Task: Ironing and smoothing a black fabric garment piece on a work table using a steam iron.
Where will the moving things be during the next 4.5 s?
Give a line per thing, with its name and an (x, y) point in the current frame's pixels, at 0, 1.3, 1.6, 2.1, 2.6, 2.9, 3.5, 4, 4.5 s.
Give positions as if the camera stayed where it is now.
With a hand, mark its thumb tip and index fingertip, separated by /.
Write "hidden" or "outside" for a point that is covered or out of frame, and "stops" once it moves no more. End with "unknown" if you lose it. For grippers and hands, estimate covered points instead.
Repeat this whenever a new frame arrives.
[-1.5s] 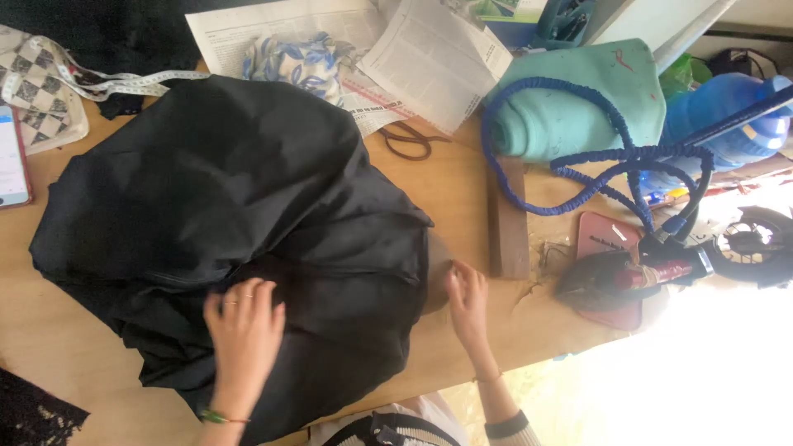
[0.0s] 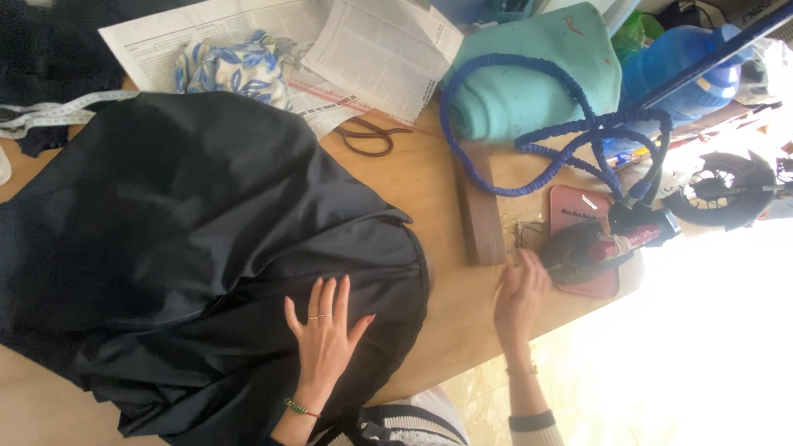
steam iron with red handle: (603, 249) (603, 249) (603, 249) (603, 249) (603, 249) (600, 250) (520, 310) (455, 303) (389, 302)
left hand: (373, 314)/(344, 279) (418, 311)/(401, 282) (414, 310)/(403, 277) (414, 309)/(399, 279) (408, 313)/(390, 281) (404, 306)/(378, 275) (379, 320)/(353, 286) (362, 323)/(342, 289) (302, 318)/(276, 288)
right hand: (510, 267)/(520, 252) (515, 311)/(522, 287) (649, 276)/(673, 262) (650, 225)/(683, 231) (639, 256)/(641, 225) (607, 256)/(600, 236) (511, 308)/(511, 273) (439, 303)/(460, 282) (365, 307)/(386, 278)

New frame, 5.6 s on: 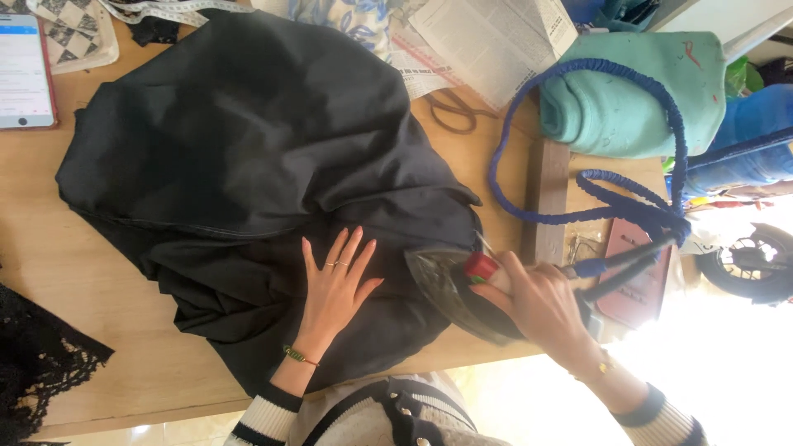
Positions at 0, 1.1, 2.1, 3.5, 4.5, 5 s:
black fabric garment: (270, 198) (270, 198) (270, 198) (270, 198) (285, 205) (363, 223)
steam iron with red handle: (493, 294) (514, 335) (467, 270) (675, 302) (676, 287) (676, 287)
left hand: (383, 279)/(376, 242) (393, 279)/(387, 239) (359, 266)/(339, 236) (436, 284)/(434, 244) (398, 339)/(396, 337) (494, 351)/(500, 337)
right hand: (476, 292)/(500, 268) (501, 333)/(517, 307) (453, 263)/(469, 232) (665, 294)/(688, 313) (449, 205)/(456, 203) (504, 229)/(489, 208)

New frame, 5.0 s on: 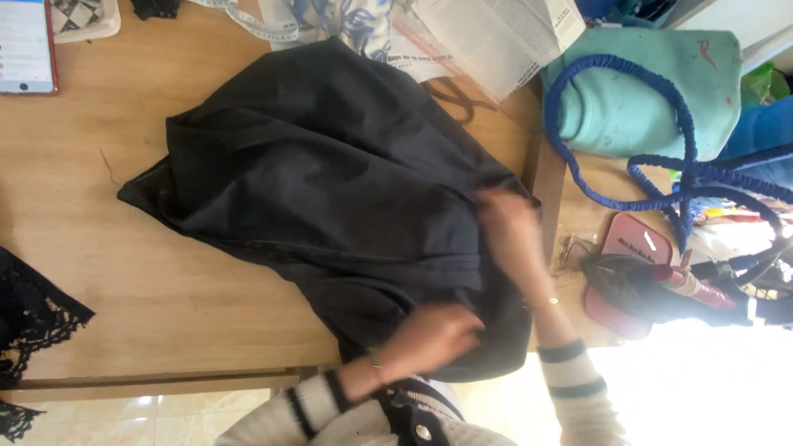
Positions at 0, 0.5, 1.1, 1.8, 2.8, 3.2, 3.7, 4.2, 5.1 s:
black fabric garment: (353, 204) (347, 207) (344, 201) (338, 196) (339, 196) (339, 196) (339, 196) (339, 196) (332, 188)
steam iron with red handle: (669, 289) (669, 289) (669, 289) (669, 289) (599, 322) (444, 268) (404, 259) (498, 308) (409, 277)
left hand: (473, 340)/(481, 327) (292, 224)/(282, 193) (352, 234)/(360, 202) (415, 278)/(410, 246) (378, 266)/(361, 231) (354, 269)/(338, 235) (322, 255)/(306, 231) (368, 278)/(364, 240) (311, 232)/(300, 214)
right hand: (494, 219)/(479, 195) (428, 170)/(423, 158) (461, 239)/(451, 211) (481, 284)/(486, 255) (607, 315)/(602, 288) (425, 272)/(443, 252) (379, 267)/(399, 246) (490, 304)/(507, 282) (379, 306)/(400, 275)

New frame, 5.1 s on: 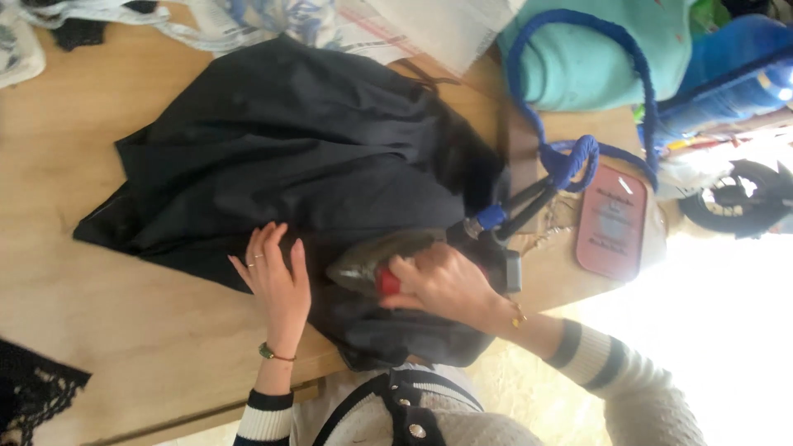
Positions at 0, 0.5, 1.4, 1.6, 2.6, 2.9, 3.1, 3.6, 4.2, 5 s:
black fabric garment: (310, 192) (313, 193) (311, 195) (311, 195) (311, 195) (321, 202) (326, 210) (371, 209) (366, 213) (364, 202)
steam iron with red handle: (409, 270) (502, 323) (478, 270) (496, 285) (639, 234) stops
left hand: (299, 242)/(284, 226) (274, 227)/(262, 232) (356, 263)/(358, 229) (362, 264)/(359, 228) (390, 283)/(390, 250) (382, 296)/(373, 280) (383, 295)/(379, 293) (402, 282)/(404, 274) (198, 190)/(188, 182) (306, 288)/(284, 257)
right hand: (384, 304)/(398, 269) (484, 330)/(495, 302) (455, 276)/(477, 262) (477, 289)/(497, 271) (628, 233)/(640, 200) (459, 205)/(460, 181) (428, 185)/(436, 184) (531, 186)/(548, 171) (452, 243)/(453, 236) (472, 246)/(451, 229)

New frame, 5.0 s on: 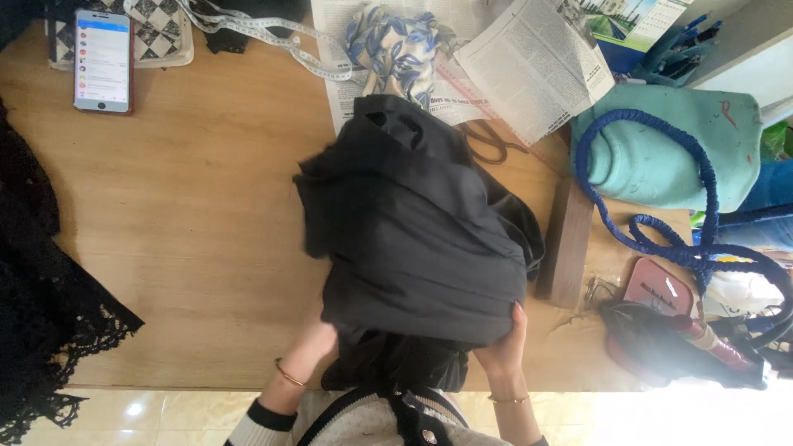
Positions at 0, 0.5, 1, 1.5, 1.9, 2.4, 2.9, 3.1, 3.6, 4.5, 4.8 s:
black fabric garment: (415, 235) (404, 268) (406, 265) (402, 276) (401, 276) (401, 271) (400, 273) (397, 269) (394, 272) (408, 264) (402, 254)
large tailor's scissors: (481, 136) (481, 136) (481, 136) (481, 136) (481, 134) (520, 142) (583, 210) (463, 222) (396, 198) (493, 148) (480, 129)
left hand: (344, 300)/(333, 266) (265, 358)/(257, 336) (388, 323)/(394, 320) (307, 214)/(305, 186) (299, 201)/(299, 195) (269, 195)/(280, 193) (267, 186)/(284, 176) (264, 182)/(283, 179) (265, 187)/(280, 183) (320, 215)/(324, 198) (435, 326)/(448, 271)
right hand: (514, 303)/(495, 282) (485, 288)/(468, 279) (523, 321)/(541, 317) (517, 213)/(521, 203) (483, 152)/(489, 120) (554, 168)/(560, 148) (554, 259)/(558, 230) (463, 257)/(472, 215) (400, 226)/(400, 182) (489, 168)/(498, 144) (493, 149)/(478, 114)

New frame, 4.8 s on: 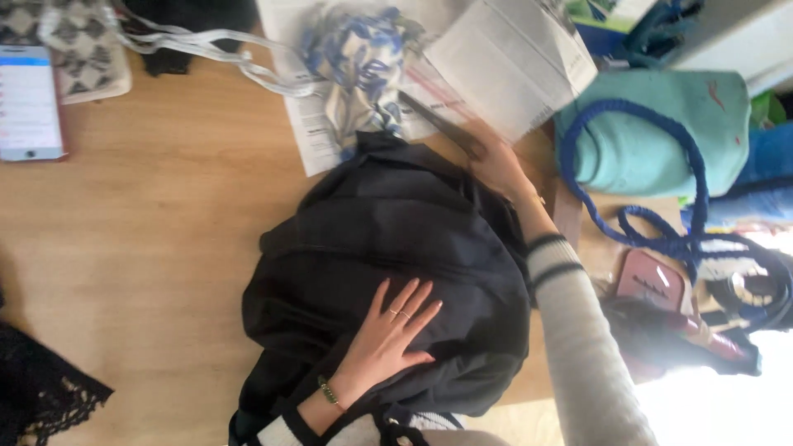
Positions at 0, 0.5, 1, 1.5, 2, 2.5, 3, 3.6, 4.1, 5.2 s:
black fabric garment: (390, 279) (389, 278) (399, 283) (404, 303) (402, 304) (401, 310) (400, 306) stops
left hand: (431, 359)/(440, 302) (426, 355)/(433, 311) (421, 314)/(417, 282) (359, 297)/(336, 255) (306, 302)/(295, 291) (409, 322)/(398, 296) (410, 327)/(389, 298) (384, 328)/(362, 300) (400, 336)/(388, 302) (430, 340)/(420, 308)
right hand: (476, 159)/(457, 123) (469, 155)/(463, 126) (445, 312)/(458, 282) (461, 318)/(487, 286) (457, 364)/(478, 332) (456, 312)/(470, 282) (458, 318)/(473, 281) (474, 315)/(493, 284) (456, 330)/(472, 297) (587, 324)/(605, 307)

